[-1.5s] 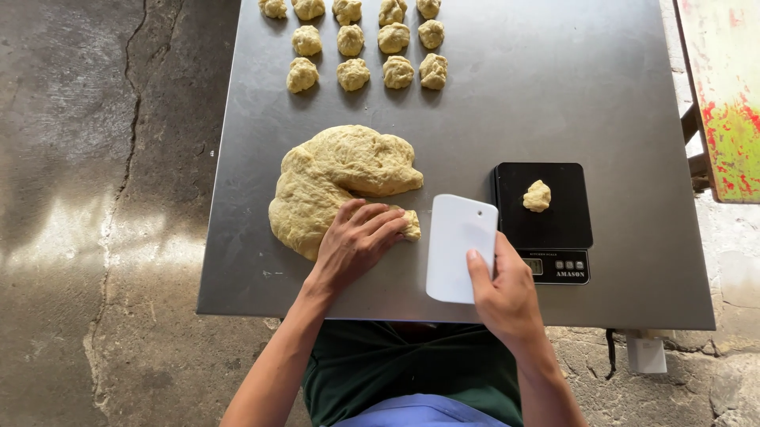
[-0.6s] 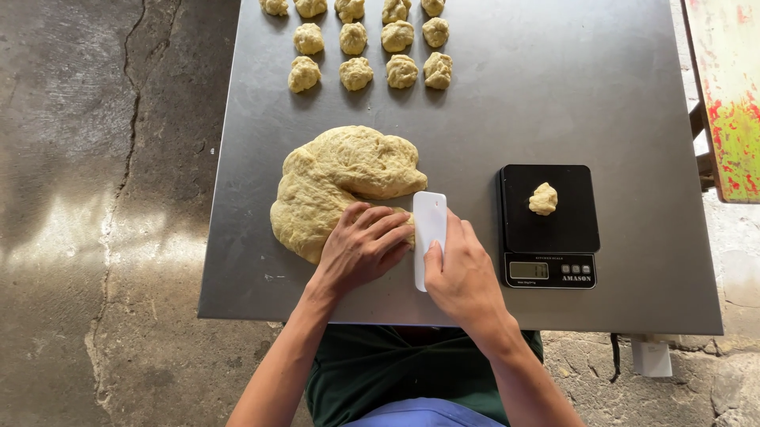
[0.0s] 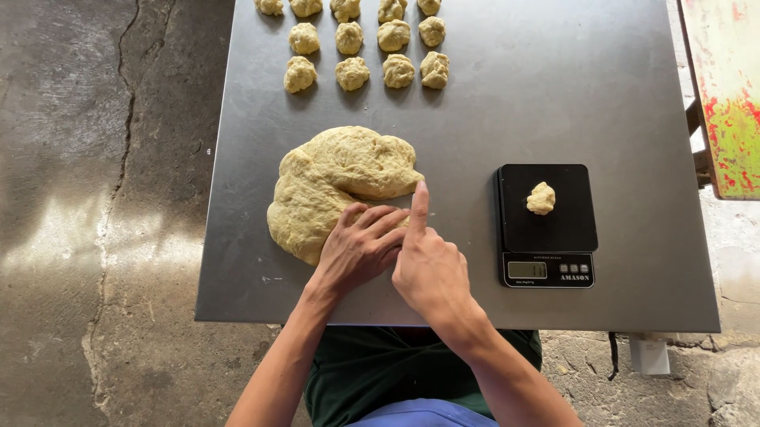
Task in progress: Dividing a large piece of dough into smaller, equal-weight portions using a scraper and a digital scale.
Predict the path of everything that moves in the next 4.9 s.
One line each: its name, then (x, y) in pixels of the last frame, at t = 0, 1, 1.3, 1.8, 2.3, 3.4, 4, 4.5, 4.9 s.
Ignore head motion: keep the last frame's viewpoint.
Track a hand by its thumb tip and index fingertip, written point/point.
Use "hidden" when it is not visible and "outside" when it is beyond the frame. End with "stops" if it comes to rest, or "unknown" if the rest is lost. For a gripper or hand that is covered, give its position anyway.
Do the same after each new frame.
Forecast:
small oblong dough piece: hidden hidden hidden hidden hidden (418, 233) (451, 231) (534, 197) (534, 209)
right hand: (413, 254)/(422, 184) (413, 267)/(412, 202) (412, 244)/(414, 179) (420, 252)/(423, 186) (440, 287)/(461, 222) (416, 259)/(427, 227) (460, 240)/(456, 227) (541, 205)/(538, 190) (555, 239)/(547, 213)

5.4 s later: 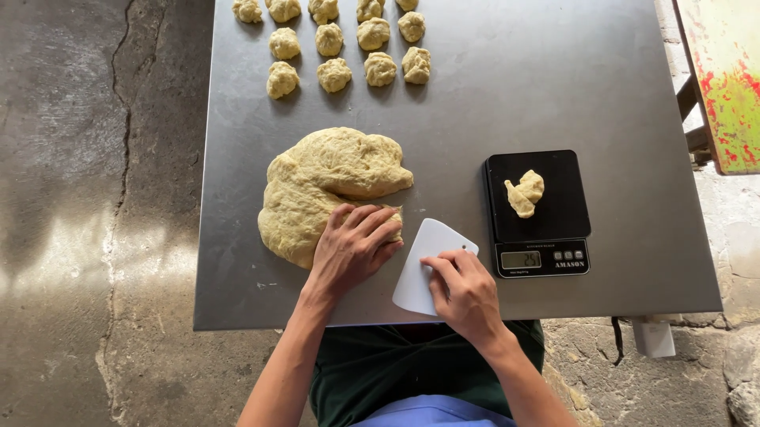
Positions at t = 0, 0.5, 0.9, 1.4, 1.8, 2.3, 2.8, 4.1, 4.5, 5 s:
white plastic dough scraper: (430, 267) (430, 267) (430, 267) (430, 267) (430, 267) (426, 285) (426, 288) (433, 251) (411, 247) (402, 239)
left hand: (399, 242)/(400, 226) (399, 242)/(400, 225) (398, 250)/(390, 201) (403, 228)/(408, 212) (417, 241)/(418, 204) (403, 231)/(405, 221) (419, 223)/(417, 225) (392, 233)/(392, 225) (392, 239)/(395, 232) (391, 240)/(397, 231)
right hand: (436, 272)/(424, 261) (437, 270)/(426, 264) (437, 270)/(425, 264) (436, 272)/(426, 262) (436, 271)/(426, 262) (410, 334)/(420, 274) (413, 323)/(419, 274) (437, 239)/(445, 197) (418, 240)/(420, 204) (411, 232)/(414, 206)

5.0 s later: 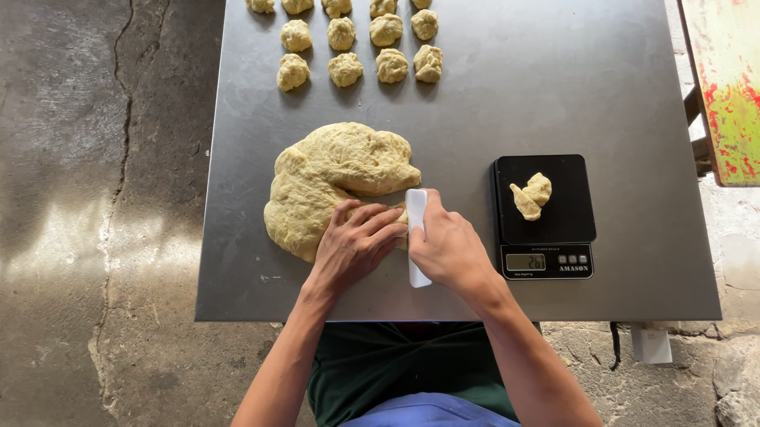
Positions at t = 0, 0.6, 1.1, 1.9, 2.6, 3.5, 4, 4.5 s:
white plastic dough scraper: (417, 236) (413, 236) (420, 273) (426, 247) (416, 258) (431, 274) stops
right hand: (419, 230)/(422, 205) (420, 229)/(421, 212) (430, 273)/(427, 251) (426, 239)/(434, 224) (421, 254)/(428, 238) (441, 273)/(487, 240) (411, 250)/(421, 233) (420, 235)/(424, 223)

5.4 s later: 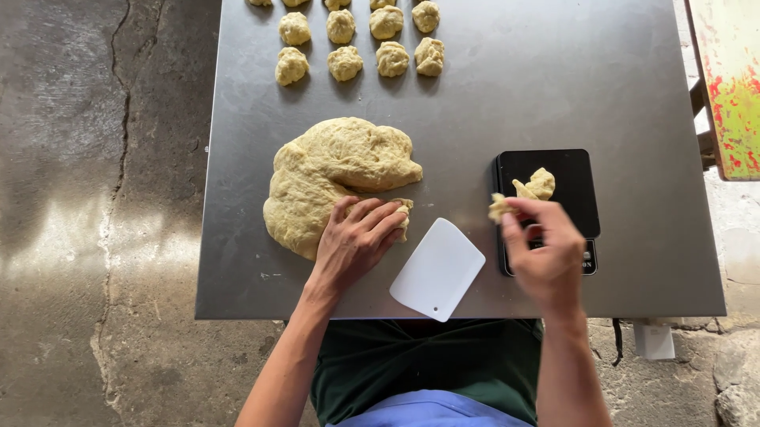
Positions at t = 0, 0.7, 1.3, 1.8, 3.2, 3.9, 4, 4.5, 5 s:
small ragged dough piece: (500, 209) (554, 202) (554, 202) (554, 202) (550, 208) (555, 214) (555, 214) (483, 228) (407, 245)
left hand: (400, 229)/(404, 217) (400, 226)/(401, 217) (400, 230)/(405, 218) (399, 229)/(405, 217) (395, 226)/(397, 217) (395, 238)/(403, 222) (396, 238)/(404, 222) (405, 250)/(409, 221) (404, 245)/(409, 232)
right hand: (507, 214)/(507, 202) (575, 206)/(573, 192) (424, 264)/(416, 259) (425, 265)/(417, 261) (563, 214)/(564, 212) (572, 217)/(584, 202) (571, 214)/(584, 202) (503, 225)/(513, 207) (408, 252)/(413, 235)

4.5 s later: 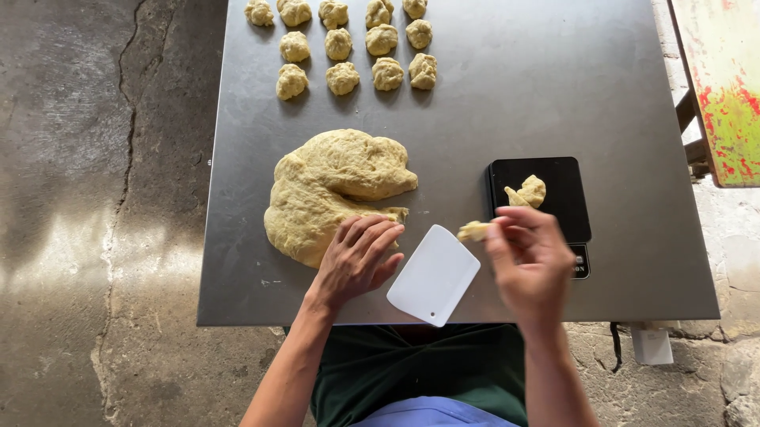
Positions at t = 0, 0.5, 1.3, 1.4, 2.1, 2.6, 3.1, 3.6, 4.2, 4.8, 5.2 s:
white plastic dough scraper: (433, 275) (433, 275) (433, 320) (463, 326) (484, 259) (457, 255) (447, 255) (434, 226) (452, 221) (448, 234) (430, 239)
small ragged dough piece: (475, 231) (403, 250) (413, 245) (422, 248) (431, 246) (428, 245) hidden hidden (429, 235) (418, 231) (422, 243)
left hand: (401, 255)/(405, 226) (400, 250)/(405, 237) (417, 251)/(413, 233) (427, 251)/(418, 244) (424, 252)/(429, 237) (421, 253)/(426, 247) (420, 255)/(427, 250) (416, 253)/(426, 252) (418, 254)/(426, 251) (418, 253)/(430, 247) (412, 247)/(424, 239)
right hand: (494, 228)/(503, 211) (404, 256)/(408, 240) (469, 322)/(439, 297) (467, 330)/(458, 305) (484, 275)/(485, 271) (460, 258)/(471, 265) (453, 262)/(462, 250) (442, 245)/(449, 224) (457, 226)/(469, 206) (451, 237)/(481, 201) (429, 251)/(443, 214)

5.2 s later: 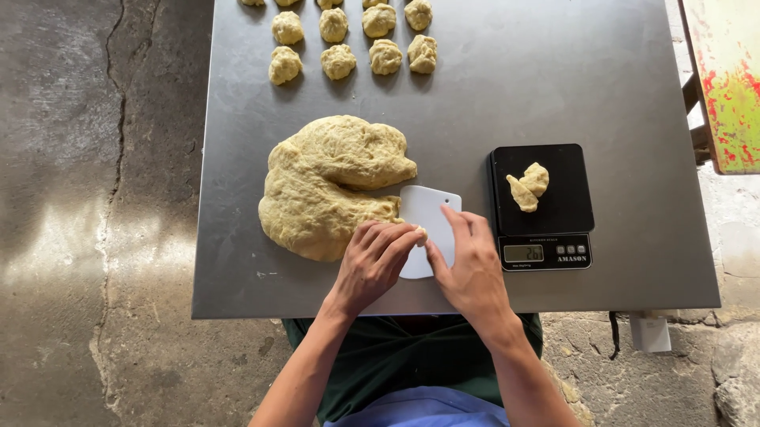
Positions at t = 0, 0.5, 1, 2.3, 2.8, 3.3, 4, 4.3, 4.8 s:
small ragged dough piece: (422, 234) (432, 244) (504, 218) (541, 203) stops
left hand: (411, 239)/(423, 230) (417, 246)/(426, 236) (419, 247)/(426, 236) (420, 248)/(427, 237) (393, 230)/(400, 217) (398, 217)/(393, 211) (392, 216)/(392, 211) (396, 219)/(394, 204) (381, 220)/(388, 209)
right hand: (428, 241)/(443, 204) (434, 254)/(433, 238) (513, 225)/(512, 219) (436, 256)/(427, 245) (438, 254)/(426, 246) (426, 244)/(461, 213) (412, 227)/(431, 205) (502, 206)/(518, 184) (536, 213)/(554, 190)

